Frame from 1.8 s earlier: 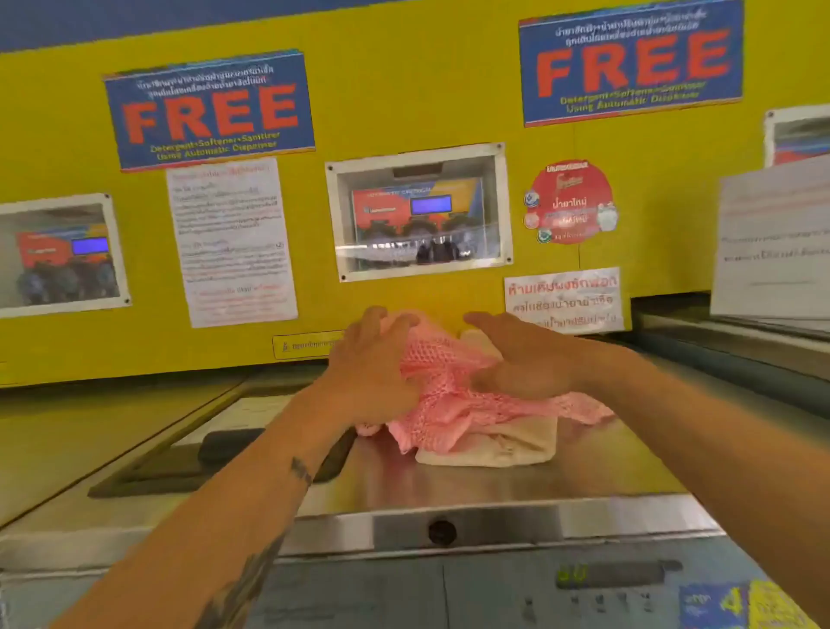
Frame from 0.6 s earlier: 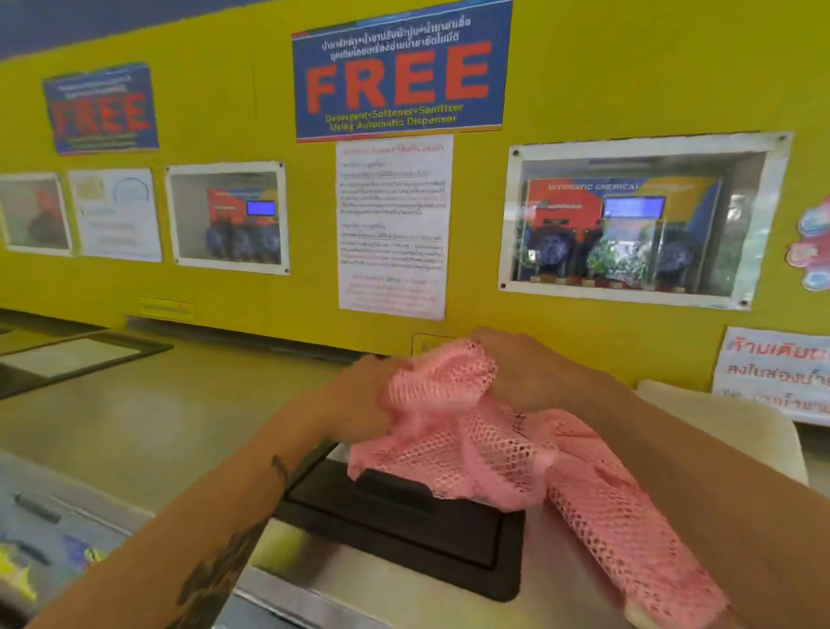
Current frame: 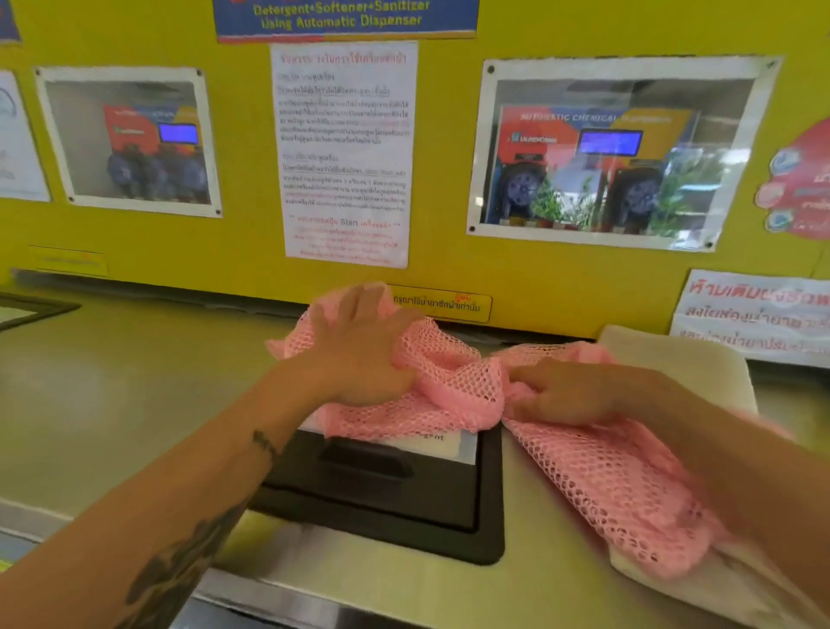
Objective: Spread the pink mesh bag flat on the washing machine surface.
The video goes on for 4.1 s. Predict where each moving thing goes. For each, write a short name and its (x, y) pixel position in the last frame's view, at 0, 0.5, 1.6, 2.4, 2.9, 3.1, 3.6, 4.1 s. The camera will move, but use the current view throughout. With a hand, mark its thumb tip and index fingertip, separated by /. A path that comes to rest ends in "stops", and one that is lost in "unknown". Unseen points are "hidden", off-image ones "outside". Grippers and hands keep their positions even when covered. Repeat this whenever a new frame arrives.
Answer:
pink mesh laundry bag: (409, 376) (495, 391) (421, 370) (447, 398) (494, 399) (481, 406) (509, 415) (455, 420)
pink mesh laundry bag: (616, 467) (731, 491) (789, 427) stops
left hand: (416, 372)/(431, 309) (499, 387)/(522, 367) (346, 328)/(341, 295) (438, 370)/(427, 292) (379, 372)/(374, 304) (412, 347)/(421, 301) (447, 403)/(443, 386) (432, 387)/(430, 371)
right hand: (506, 404)/(496, 367) (627, 423)/(597, 398) (534, 339)/(531, 326) (494, 353)/(498, 319) (594, 372)/(583, 354) (532, 367)/(520, 320) (642, 362)/(646, 357) (487, 404)/(483, 364)

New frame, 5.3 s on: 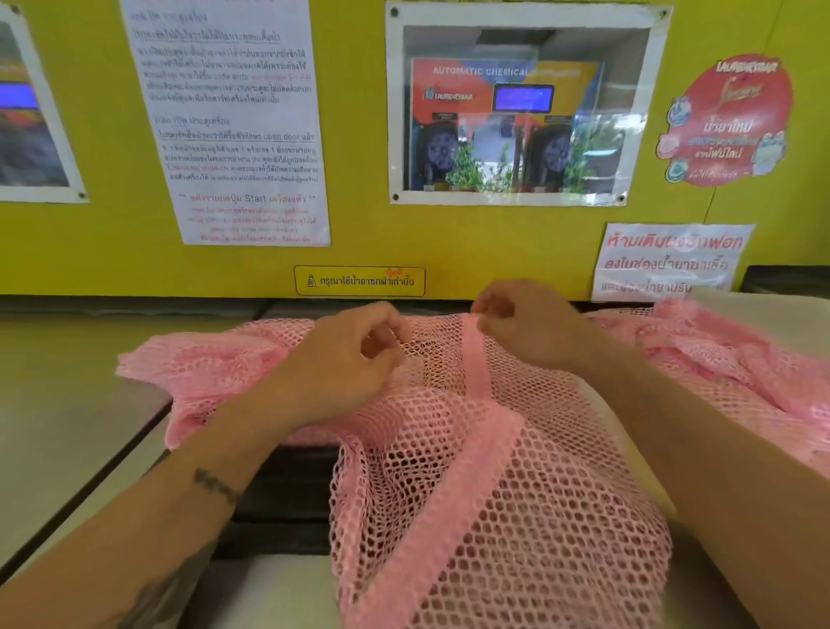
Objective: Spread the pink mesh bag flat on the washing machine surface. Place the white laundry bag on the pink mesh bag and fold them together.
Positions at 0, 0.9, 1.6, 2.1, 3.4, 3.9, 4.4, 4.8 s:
pink mesh laundry bag: (434, 447) (405, 466) (393, 487) (279, 532) (284, 595) (454, 624) outside outside
pink mesh laundry bag: (733, 370) (733, 370) (733, 370) (733, 370) (733, 370) (733, 370) outside outside
left hand: (409, 359)/(416, 347) (362, 359)/(364, 323) (226, 423)/(241, 352) outside/(27, 385) (361, 456)/(362, 405) (478, 472)/(455, 414) (642, 385)/(634, 364) (756, 431)/(738, 360)
right hand: (474, 333)/(470, 322) (413, 419)/(392, 360) (337, 432)/(315, 375) (148, 518)/(183, 515) (435, 453)/(424, 379) (581, 491)/(538, 411) (729, 389)/(690, 365) (772, 292)/(745, 280)

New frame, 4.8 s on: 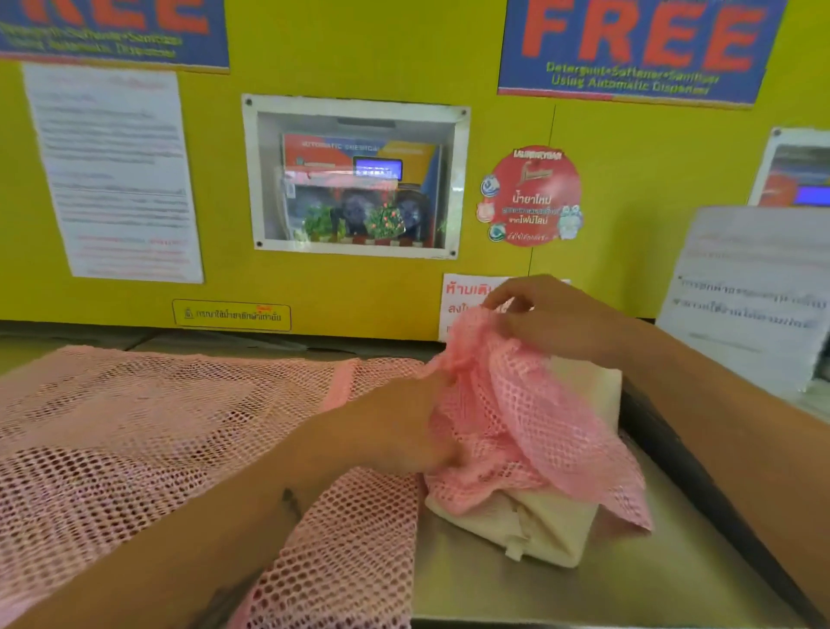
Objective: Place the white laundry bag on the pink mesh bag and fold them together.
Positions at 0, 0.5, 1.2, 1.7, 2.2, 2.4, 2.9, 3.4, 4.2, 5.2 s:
pink mesh laundry bag: (525, 421) (433, 323) (364, 450) (360, 437) (246, 408) (160, 440) (145, 463) (54, 456) outside (36, 413)
left hand: (462, 451)/(476, 392) (292, 207)/(325, 207) (267, 415)/(268, 380) (248, 321)/(269, 313) (24, 312)/(45, 338) (129, 351)/(146, 380) (114, 353)/(166, 318) outside outside (209, 490)/(204, 477)
right hand: (483, 334)/(480, 325) (559, 321)/(527, 314) (343, 439)/(329, 423) (365, 388)/(360, 400) (272, 294)/(269, 283) (184, 328)/(179, 307) (228, 331)/(220, 317) (126, 252)/(116, 253) (16, 373)/(10, 354) (330, 402)/(306, 390)

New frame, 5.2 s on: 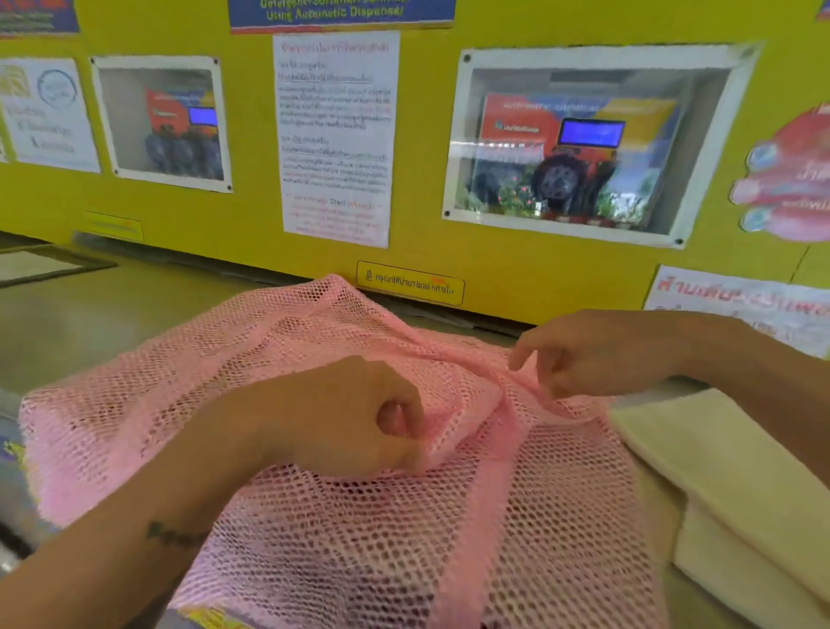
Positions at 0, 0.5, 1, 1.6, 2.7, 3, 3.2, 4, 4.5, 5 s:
pink mesh laundry bag: (324, 363) (437, 394) (466, 457) (552, 503) (361, 512) (330, 492) (314, 493) (229, 472) (201, 446) (214, 450)
left hand: (441, 470)/(429, 451) (403, 356)/(409, 358) (544, 529)/(507, 452) (517, 421)/(484, 430) (51, 441)/(80, 406) (41, 458)/(83, 409) (67, 426)/(80, 403) outside/(27, 349) outside/(13, 356) (10, 395)/(32, 372)
right hand: (539, 398)/(507, 377) (553, 372)/(542, 376) (576, 374)/(527, 358) (580, 331)/(561, 346) (267, 453)/(255, 437) (231, 480)/(224, 471) (259, 456)/(243, 474) (225, 336)/(191, 320) (202, 309)/(203, 317) (209, 324)/(209, 314)

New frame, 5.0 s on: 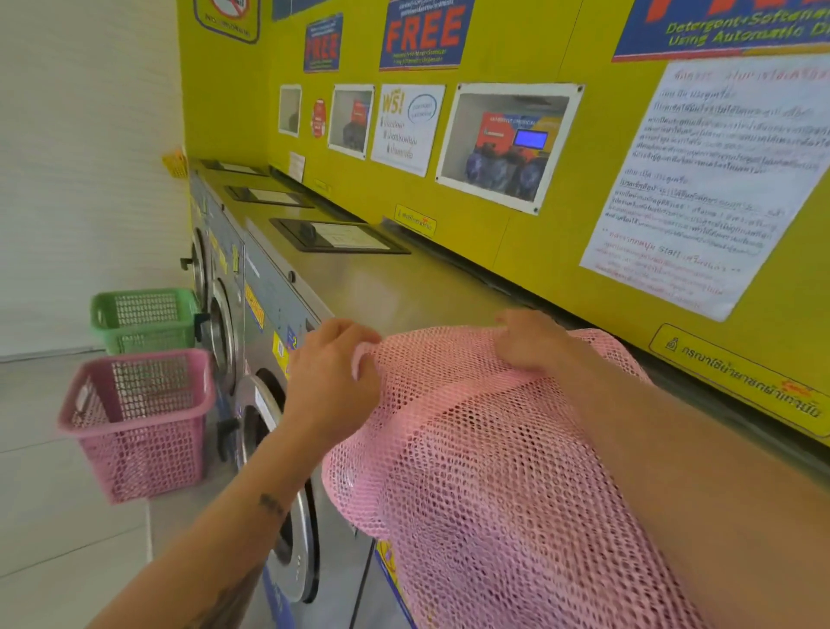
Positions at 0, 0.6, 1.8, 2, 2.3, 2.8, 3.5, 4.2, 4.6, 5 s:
pink mesh laundry bag: (506, 486) (630, 589) outside outside outside outside (494, 461) (474, 438) (468, 424) (490, 436)
left hand: (376, 357)/(386, 341) (437, 378)/(447, 370) unknown
right hand: (499, 341)/(494, 328) (657, 457)/(642, 428) outside outside outside outside (683, 310)/(672, 320) (542, 346)/(555, 341) (551, 378)/(564, 361) (622, 403)/(633, 379)

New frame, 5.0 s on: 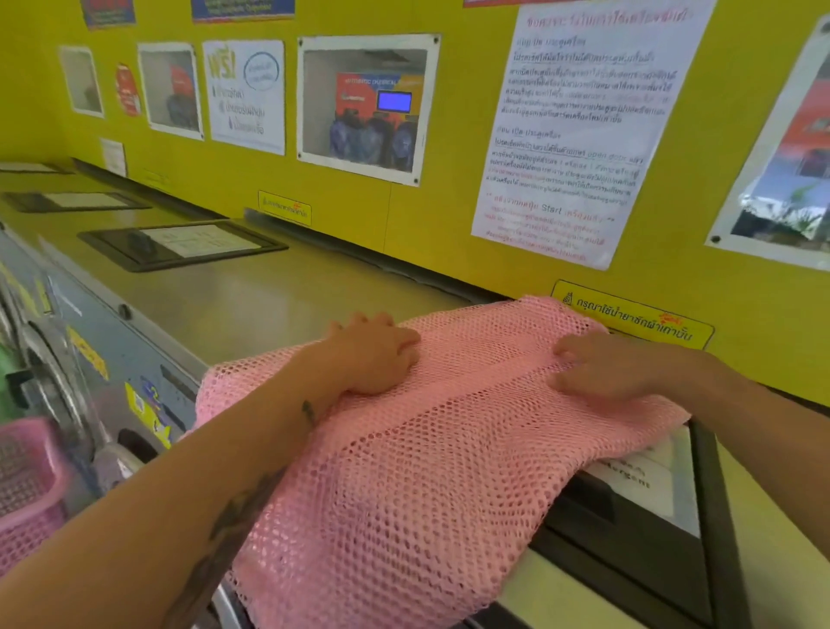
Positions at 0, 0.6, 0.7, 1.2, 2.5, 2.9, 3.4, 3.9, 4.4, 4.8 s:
pink mesh laundry bag: (421, 447) (431, 436) (470, 466) stops
left hand: (416, 346)/(419, 334) (466, 322)/(482, 319) (520, 341)/(539, 341) outside outside outside outside outside outside outside
right hand: (540, 373)/(542, 343) (591, 365)/(582, 327) (637, 390)/(614, 346) outside outside outside unknown

